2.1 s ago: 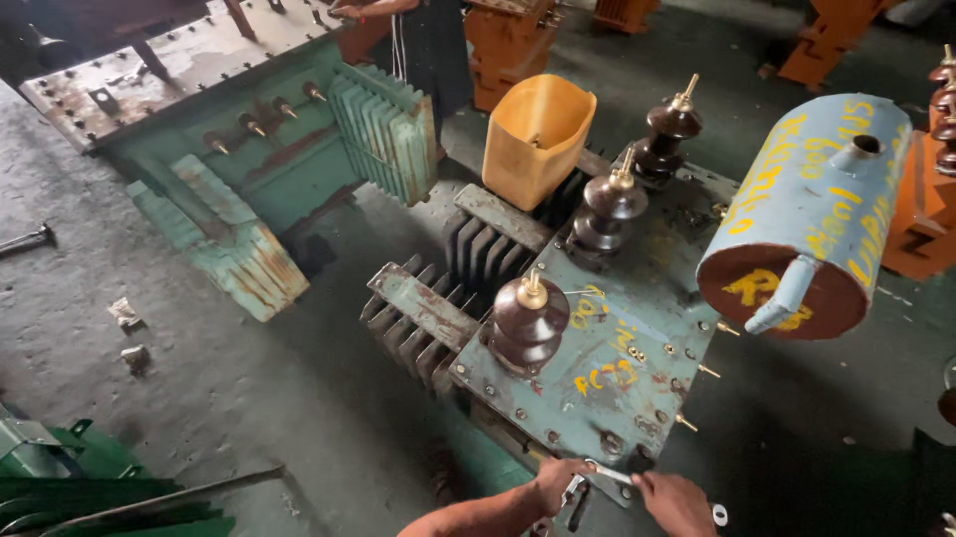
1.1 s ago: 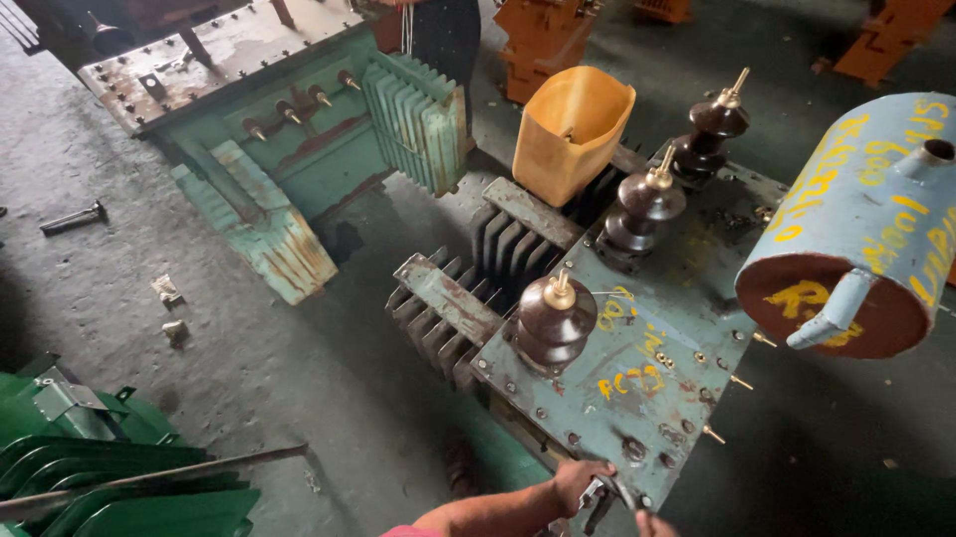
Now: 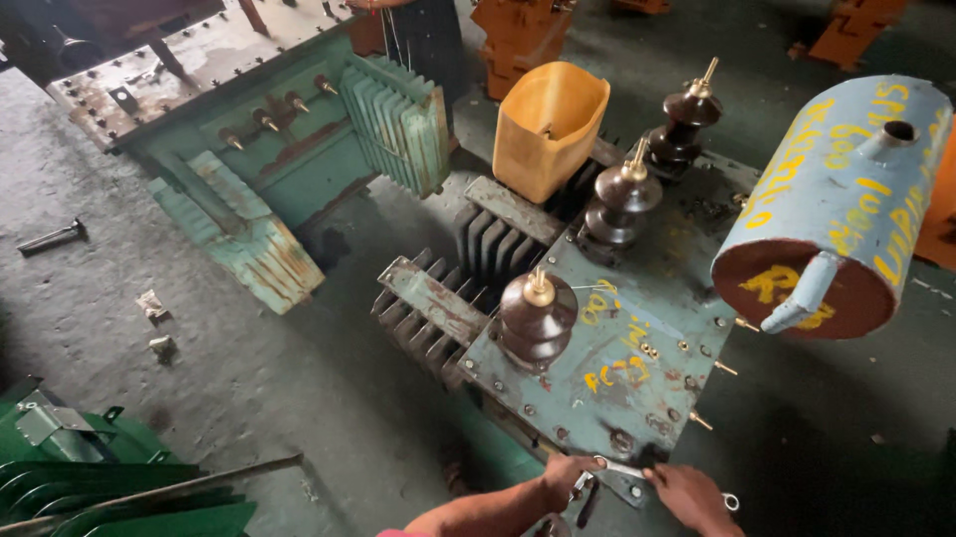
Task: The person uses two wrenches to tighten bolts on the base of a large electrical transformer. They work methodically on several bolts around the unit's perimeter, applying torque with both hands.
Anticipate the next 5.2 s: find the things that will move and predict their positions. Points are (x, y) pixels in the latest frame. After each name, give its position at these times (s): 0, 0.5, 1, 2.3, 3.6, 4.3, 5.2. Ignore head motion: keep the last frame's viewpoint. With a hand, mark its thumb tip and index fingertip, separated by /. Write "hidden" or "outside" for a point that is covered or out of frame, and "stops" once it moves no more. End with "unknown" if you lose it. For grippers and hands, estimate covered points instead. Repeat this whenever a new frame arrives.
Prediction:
long silver ring wrench: (657, 477) (632, 501) (620, 500) (633, 488) (662, 479) (649, 536) (694, 494)
left hand: (604, 459)/(599, 465) (596, 456)/(593, 464) (595, 447)/(591, 457) (590, 450)/(586, 457) (602, 465)/(596, 469) (612, 467)/(601, 472) (623, 475)/(616, 477)
right hand: (647, 470)/(659, 482) (622, 479)/(635, 493) (608, 476)/(617, 484) (622, 476)/(630, 484) (649, 471)/(657, 477) (652, 521)/(660, 535) (693, 497)/(706, 497)

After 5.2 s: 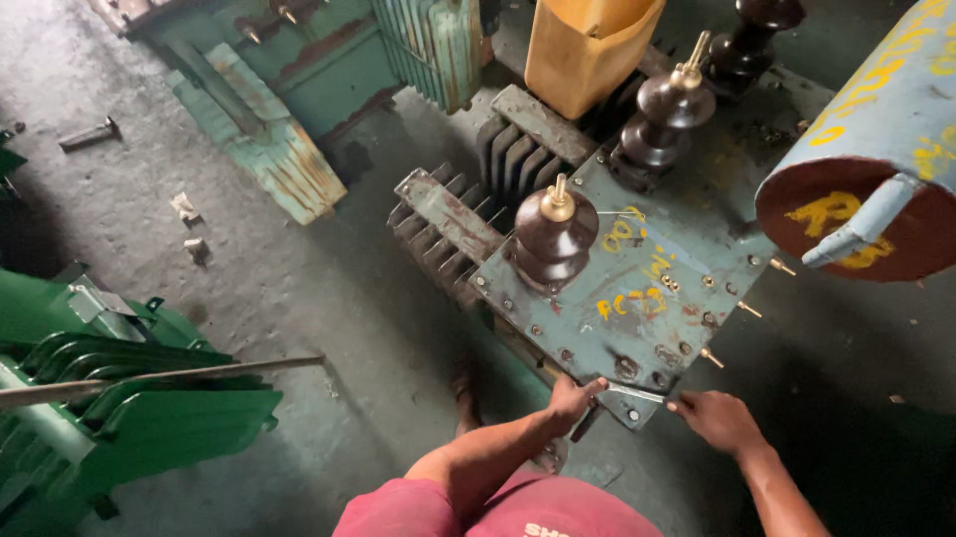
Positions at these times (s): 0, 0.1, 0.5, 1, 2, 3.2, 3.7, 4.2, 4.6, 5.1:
long silver ring wrench: (675, 403) (670, 407) (634, 457) (673, 377) (624, 470) (640, 365) (626, 399) (572, 436) (570, 417) (564, 378)
silver open-ended wrench: hidden hidden hidden hidden hidden hidden hidden hidden (506, 380) (487, 347)
left hand: (606, 381)/(600, 383) (605, 382)/(598, 382) (601, 383)/(597, 387) (601, 367)/(579, 362) (584, 397)/(571, 384) (569, 362)/(564, 370) (564, 359)/(555, 366) (534, 371)/(528, 377) (532, 356)/(532, 361) (504, 331)/(505, 336)
right hand: (673, 405)/(687, 408) (670, 410)/(682, 415) (636, 458)/(648, 475) (667, 372)/(682, 381) (620, 477)/(632, 502) (637, 366)/(656, 367) (623, 400)/(647, 420) (565, 432)/(579, 461) (565, 417)/(579, 441) (561, 381)/(570, 396)

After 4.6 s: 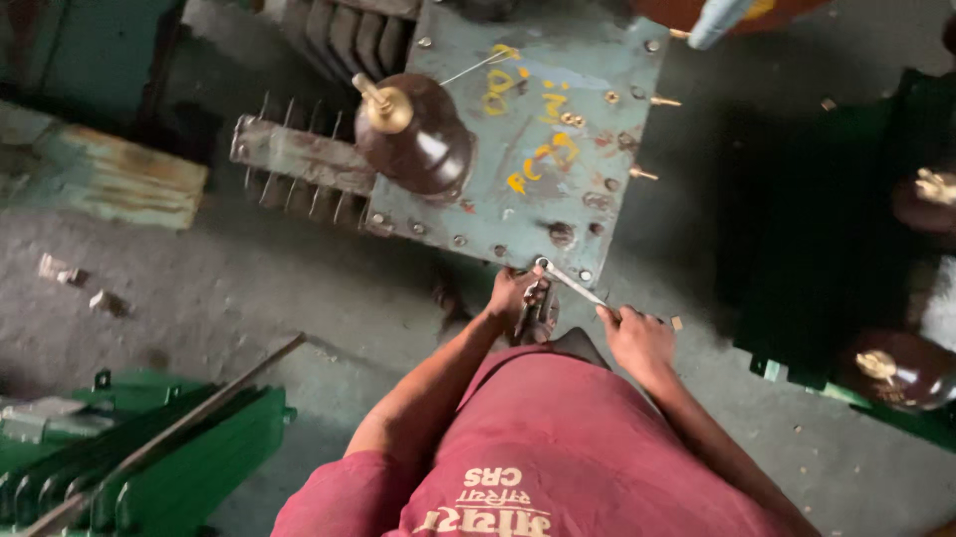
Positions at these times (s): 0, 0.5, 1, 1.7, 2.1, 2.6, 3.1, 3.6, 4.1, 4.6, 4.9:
long silver ring wrench: (603, 306) (585, 276) (563, 273) (514, 262) (484, 277) (471, 270) (483, 273) (514, 251) (491, 270) (451, 279) (488, 273)
silver open-ended wrench: (527, 301) (494, 280) (473, 273) (455, 268) (445, 268) (455, 273) (443, 275) (431, 264) (430, 272) stops
left hand: (542, 266)/(544, 269) (503, 256)/(506, 260) (488, 266)/(498, 246) (467, 257)/(476, 249) (464, 241)/(468, 236) (466, 234)/(471, 234) (458, 247)/(461, 249) (450, 242)/(459, 236) (444, 240)/(450, 241) stops
right hand: (599, 309)/(620, 322) (585, 282)/(597, 290) (559, 270)/(576, 274) (508, 258)/(516, 267) (472, 250)/(477, 268) (464, 245)/(464, 259) (467, 259)/(474, 265) (481, 239)/(492, 253) (472, 250)/(481, 260) (450, 251)/(452, 270) (474, 257)/(487, 269)

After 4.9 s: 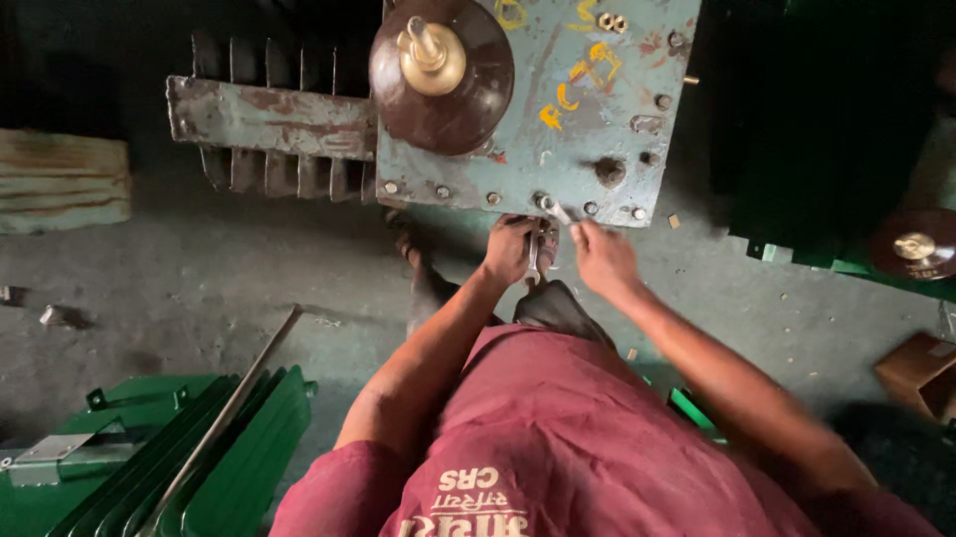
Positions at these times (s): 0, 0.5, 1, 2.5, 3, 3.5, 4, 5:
long silver ring wrench: (589, 242) (602, 234) (598, 239) (551, 262) (603, 236) (553, 268) (601, 230) (592, 238)
silver open-ended wrench: (533, 252) (532, 253) (534, 259) (522, 271) (516, 260) (525, 268) (511, 272) (513, 276)
left hand: (537, 218)/(543, 216) (536, 215)/(542, 214) (538, 224)/(543, 216) (532, 217)/(529, 228) (532, 222)/(535, 209) (530, 248)/(536, 234) (518, 233)/(527, 235) (520, 241)/(524, 249)
right hand: (575, 229)/(584, 237) (568, 218)/(578, 230) (576, 228)/(584, 232) (541, 251)/(545, 261) (567, 221)/(581, 232) (545, 255)/(547, 262) (559, 225)/(575, 230) (556, 231)/(562, 227)

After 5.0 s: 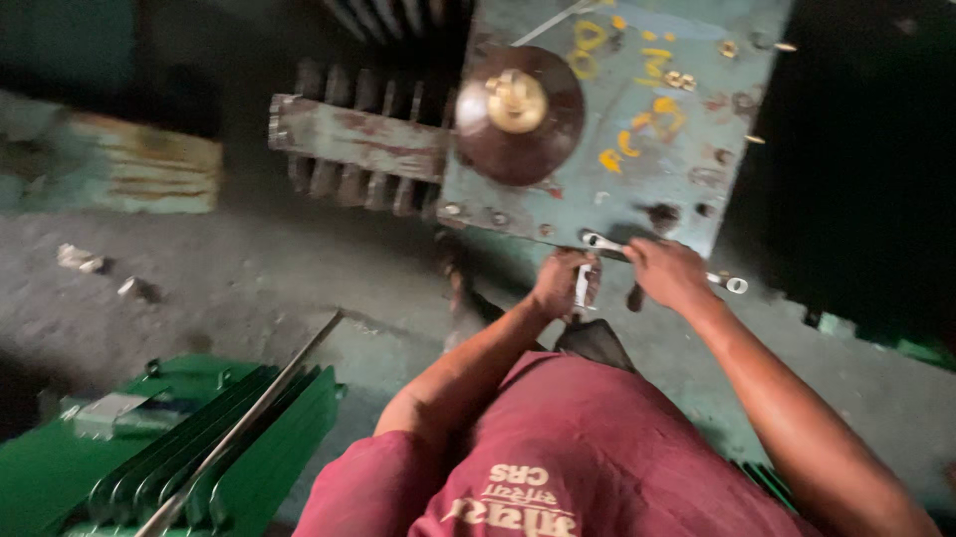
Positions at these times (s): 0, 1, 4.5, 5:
long silver ring wrench: (662, 261) (628, 236) hidden hidden
silver open-ended wrench: (581, 288) (530, 258) (492, 231) (494, 239)
left hand: (592, 256)/(595, 264) (549, 206)/(551, 220) (505, 221)/(509, 212) (506, 225)/(511, 212)
right hand: (628, 251)/(633, 248) (591, 219)/(601, 218) unknown

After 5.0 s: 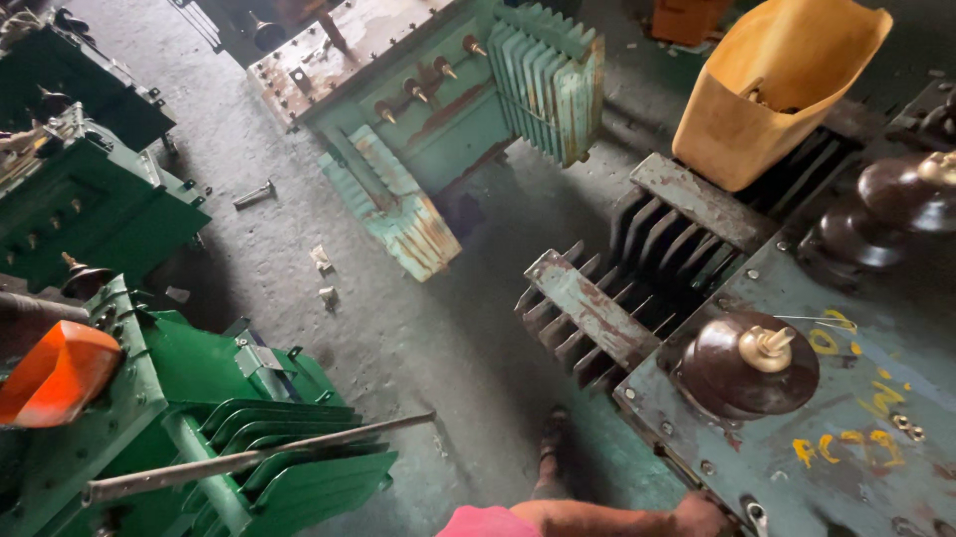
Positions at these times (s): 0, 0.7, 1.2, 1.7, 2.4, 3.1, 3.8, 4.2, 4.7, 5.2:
silver open-ended wrench: (724, 532) outside outside outside outside outside outside outside outside outside
left hand: (743, 530)/(753, 523) outside/(755, 534) outside/(754, 532) (747, 513)/(759, 536) outside outside outside outside outside outside

